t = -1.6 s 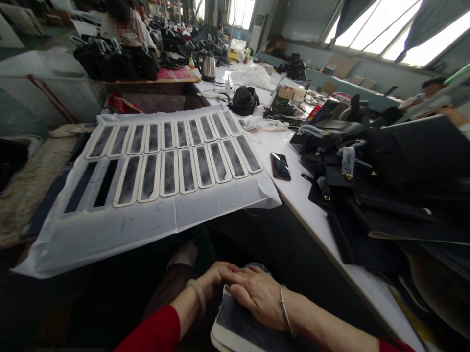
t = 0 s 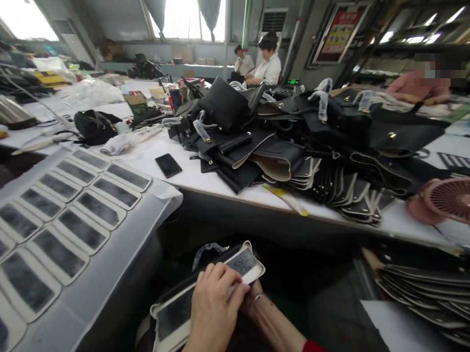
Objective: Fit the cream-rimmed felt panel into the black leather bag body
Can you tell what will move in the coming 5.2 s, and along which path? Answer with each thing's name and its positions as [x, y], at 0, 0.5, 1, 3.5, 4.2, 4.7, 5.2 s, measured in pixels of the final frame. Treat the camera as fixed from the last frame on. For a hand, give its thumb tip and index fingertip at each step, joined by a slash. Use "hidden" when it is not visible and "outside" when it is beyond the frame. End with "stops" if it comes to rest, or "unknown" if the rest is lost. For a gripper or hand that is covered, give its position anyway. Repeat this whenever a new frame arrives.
black leather bag body with cream-rimmed felt panel: [206, 298] [216, 282] [213, 287] [215, 293] [226, 278] stops
yellow forked scraper tool: [283, 197] [283, 197] [283, 197] [283, 197] [287, 232] [281, 248] [275, 265]
left hand: [243, 286]/[242, 293] [241, 279]/[237, 291] [243, 278]/[239, 290] [209, 300]/[220, 251] [277, 234]/[274, 261] [275, 265]/[269, 267] [257, 280]/[272, 269]

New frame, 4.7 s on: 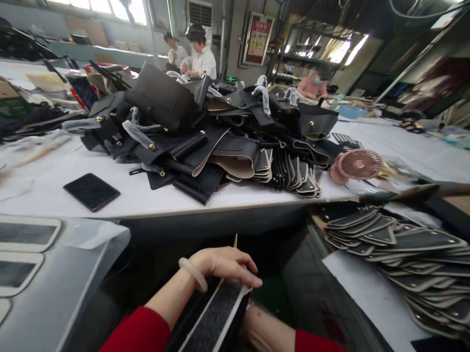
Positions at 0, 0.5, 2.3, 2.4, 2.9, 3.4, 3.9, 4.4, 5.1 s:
black leather bag body with cream-rimmed felt panel: [214, 318] [217, 318] [222, 304] [223, 302] [227, 298] [225, 300] [225, 300] [223, 299] [219, 302]
yellow forked scraper tool: [261, 245] [258, 264] [266, 262] [280, 257] [265, 295] [261, 299] [259, 295] [248, 289] [248, 295]
left hand: [266, 281]/[257, 278] [252, 308]/[260, 277] [248, 295]/[256, 286] [248, 296]/[257, 285] [254, 292]/[257, 270] [253, 287]/[252, 255] [248, 287]/[252, 253] [243, 289]/[255, 250] [240, 289]/[252, 249]

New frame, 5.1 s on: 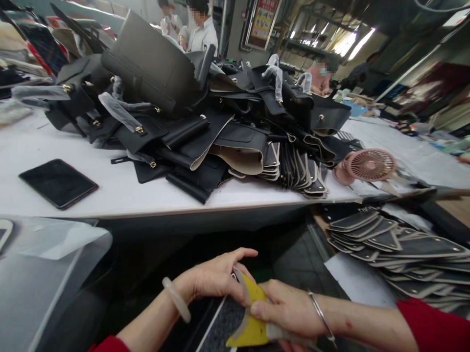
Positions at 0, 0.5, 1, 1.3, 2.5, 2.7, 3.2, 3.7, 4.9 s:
black leather bag body with cream-rimmed felt panel: [222, 329] outside outside [223, 342] [227, 348] [229, 348] [228, 327] [232, 325] outside
yellow forked scraper tool: [256, 318] [234, 334] [297, 313] [261, 284] [254, 245] [253, 242] [245, 260] [243, 264] [261, 298]
left hand: [250, 316]/[258, 257] [261, 303]/[250, 268] [259, 308]/[247, 268] [232, 290]/[237, 282] [232, 290]/[238, 305] [233, 288]/[237, 305] [224, 288]/[200, 250] [229, 287]/[230, 282] [236, 295]/[242, 298]
right hand: [247, 311]/[256, 326] [227, 315]/[240, 350] [287, 334]/outside [256, 289]/[239, 277] unknown

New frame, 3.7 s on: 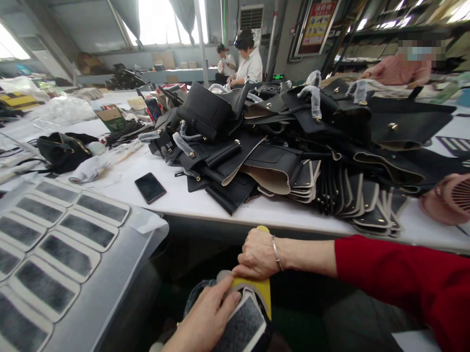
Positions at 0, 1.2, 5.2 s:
black leather bag body with cream-rimmed felt panel: [239, 328] outside outside
yellow forked scraper tool: [258, 280] [271, 319] outside
left hand: [239, 292]/[244, 291] [240, 298]/[250, 308] outside
right hand: [233, 273]/[249, 265] [247, 291]/[268, 309] outside

